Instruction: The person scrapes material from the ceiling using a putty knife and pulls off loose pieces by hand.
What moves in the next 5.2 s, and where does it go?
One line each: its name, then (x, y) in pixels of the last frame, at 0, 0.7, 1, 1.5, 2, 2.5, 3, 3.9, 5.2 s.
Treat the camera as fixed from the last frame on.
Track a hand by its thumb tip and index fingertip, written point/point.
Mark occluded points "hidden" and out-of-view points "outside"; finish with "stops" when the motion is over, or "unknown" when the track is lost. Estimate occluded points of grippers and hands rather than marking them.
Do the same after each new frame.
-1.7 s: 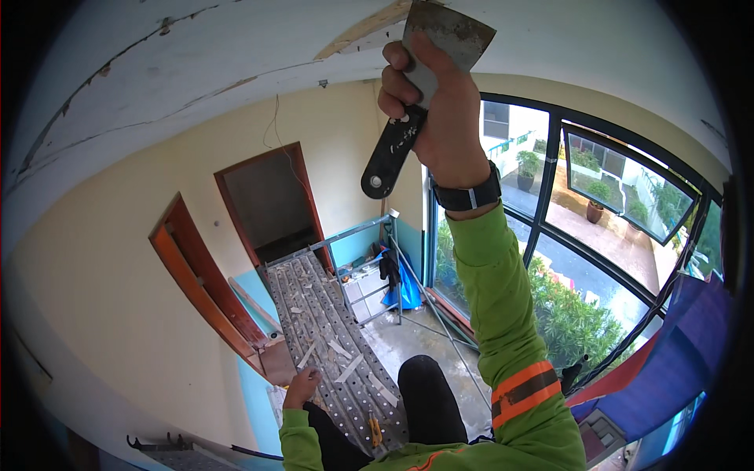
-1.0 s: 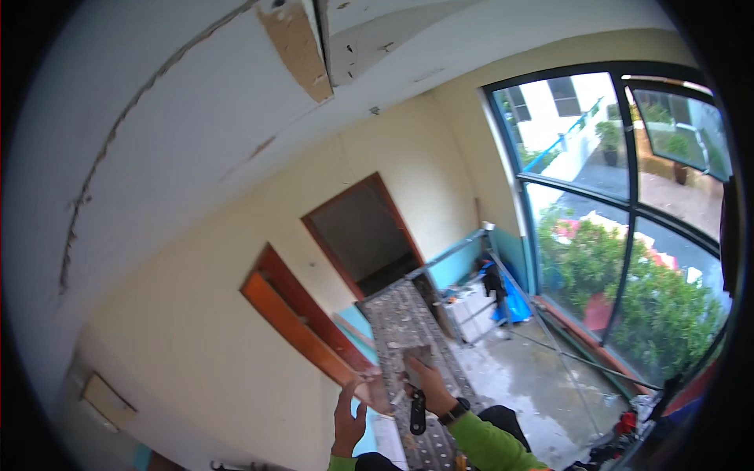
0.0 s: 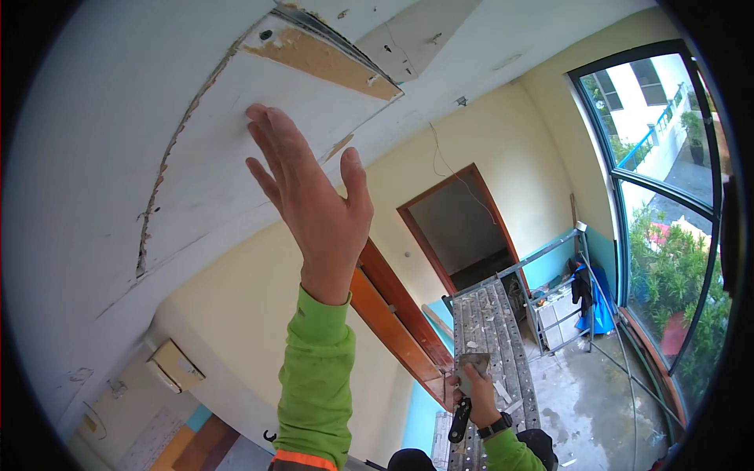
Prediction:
putty knife with black handle: (467, 392) (478, 389) (479, 389) (478, 387) (506, 378) (555, 279) outside outside outside
left hand: (347, 150)/(273, 105) (339, 140)/(255, 93) (337, 144)/(257, 95) (356, 161)/(299, 110) (284, 166)/(214, 139) (276, 205)/(211, 187) (399, 330)/(381, 308) (487, 307)/(469, 263) outside
right hand: (468, 366)/(461, 370) (482, 361)/(473, 364) (481, 363)/(473, 369) (484, 356)/(472, 366) (511, 361)/(506, 362) (567, 340)/(563, 288) unknown

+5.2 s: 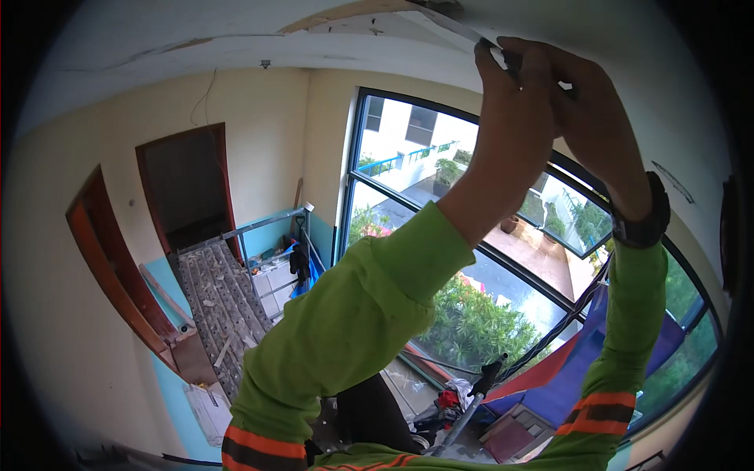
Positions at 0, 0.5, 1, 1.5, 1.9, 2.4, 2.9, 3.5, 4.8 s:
putty knife with black handle: (483, 42) (494, 44) (517, 42) (505, 41) (511, 37) (488, 37) (509, 43) (518, 58) (501, 71)
left hand: (535, 56)/(513, 54) (547, 75)/(499, 44) (571, 101)/(498, 41) (554, 110)/(482, 32) (558, 93)/(498, 31) (532, 94)/(469, 39) (554, 108)/(489, 45) outside (327, 128)/(316, 120)
right hand: (539, 81)/(517, 53) (547, 86)/(524, 52) (581, 98)/(551, 56) (560, 92)/(534, 51) (567, 92)/(541, 47) (541, 88)/(519, 45) (563, 108)/(542, 65) (559, 113)/(545, 75) (537, 117)/(522, 77)

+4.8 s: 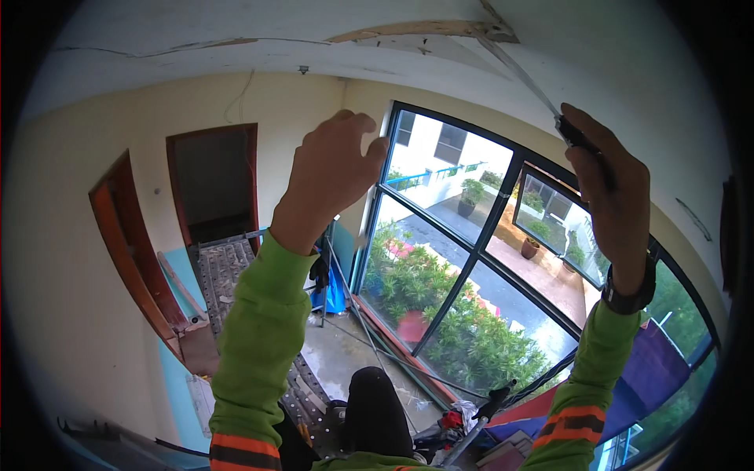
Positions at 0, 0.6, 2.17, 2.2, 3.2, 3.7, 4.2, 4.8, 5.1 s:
putty knife with black handle: (549, 106) (569, 95) (575, 79) (572, 75) (542, 67) (514, 61) (532, 139) (401, 330) (404, 333)
left hand: (373, 144)/(362, 134) (393, 162)/(388, 146) (418, 191)/(415, 173) (421, 191)/(418, 173) (426, 196)/(422, 179) (424, 205)/(423, 189) (382, 167)/(378, 154) (452, 26)/(440, 38) (446, 30)/(439, 40)
right hand: (579, 154)/(568, 114) (597, 142)/(586, 104) (605, 118)/(592, 84) (607, 116)/(594, 82) (577, 106)/(564, 70) (538, 85)/(523, 53) (544, 158)/(538, 122) (402, 356)/(410, 336) (407, 359)/(412, 339)

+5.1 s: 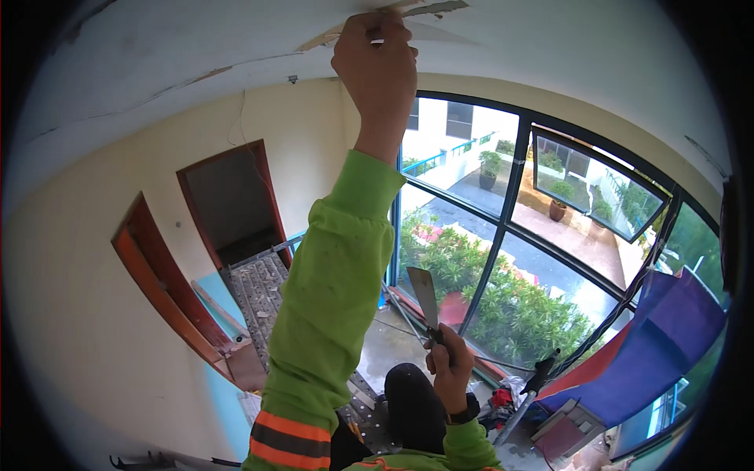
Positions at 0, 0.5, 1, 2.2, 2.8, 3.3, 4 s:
putty knife with black handle: (431, 321) (417, 316) (412, 314) (387, 336) (415, 309) (532, 62) (529, 38)
strip of brown drywall paper: (388, 14) (370, 39) (344, 65) hidden hidden hidden hidden
left hand: (399, 14)/(398, 25) (367, 57)/(369, 64) (339, 97)/(340, 102) (335, 39)/(334, 45) (330, 63)/(339, 74) (557, 65)/(479, 29) (537, 32)/(463, 10)
right hand: (438, 347)/(441, 326) (425, 341)/(426, 323) (417, 338)/(418, 319) (396, 354)/(395, 339) (417, 338)/(421, 317) (567, 104)/(556, 61) (577, 68)/(554, 28)

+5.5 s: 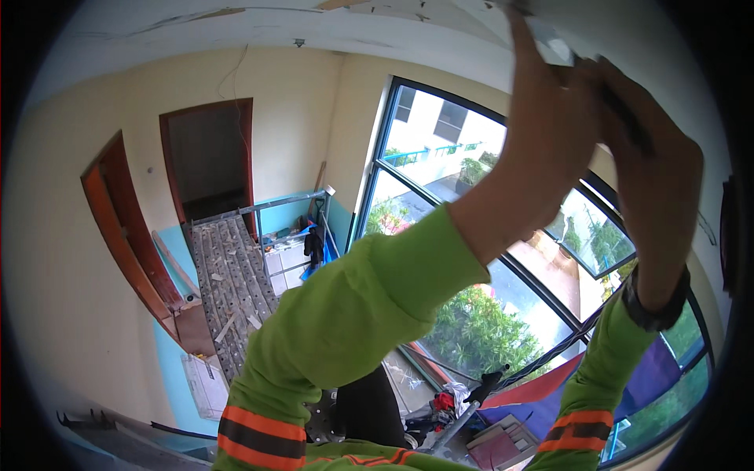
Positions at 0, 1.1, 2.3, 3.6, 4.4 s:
putty knife with black handle: (574, 60) (573, 50) (581, 41) (586, 89) (413, 302)
left hand: (600, 58)/(517, 22) (594, 49)/(515, 23) (607, 44)/(536, 16) (506, 31)/(488, 28) (404, 3)/(402, 16)
right hand: (606, 111)/(600, 66) (601, 92)/(595, 48) (618, 81)/(606, 45) (608, 132)/(608, 93) (417, 332)/(428, 310)

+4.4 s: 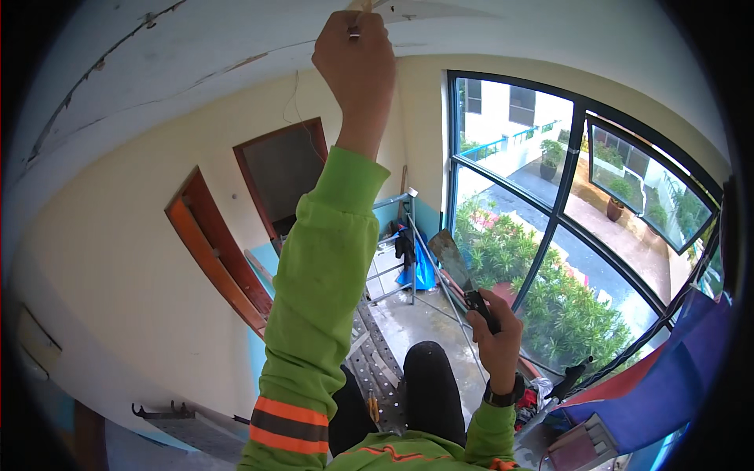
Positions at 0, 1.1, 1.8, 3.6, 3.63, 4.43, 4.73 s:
putty knife with black handle: (467, 286) (388, 122) (285, 45) (343, 311) (339, 317) (323, 337) (324, 337)
left hand: (367, 19)/(375, 29) (359, 370)/(355, 362) (342, 378)/(339, 374) (309, 352)/(316, 335) (304, 347)/(312, 328) (296, 335)/(311, 314) (293, 332)/(312, 315)
right hand: (471, 316)/(481, 293) (393, 111)/(398, 82) (307, 7)/outside (350, 329)/(345, 310) (347, 334)/(341, 314) (337, 358)/(324, 342) (338, 358)/(325, 342)

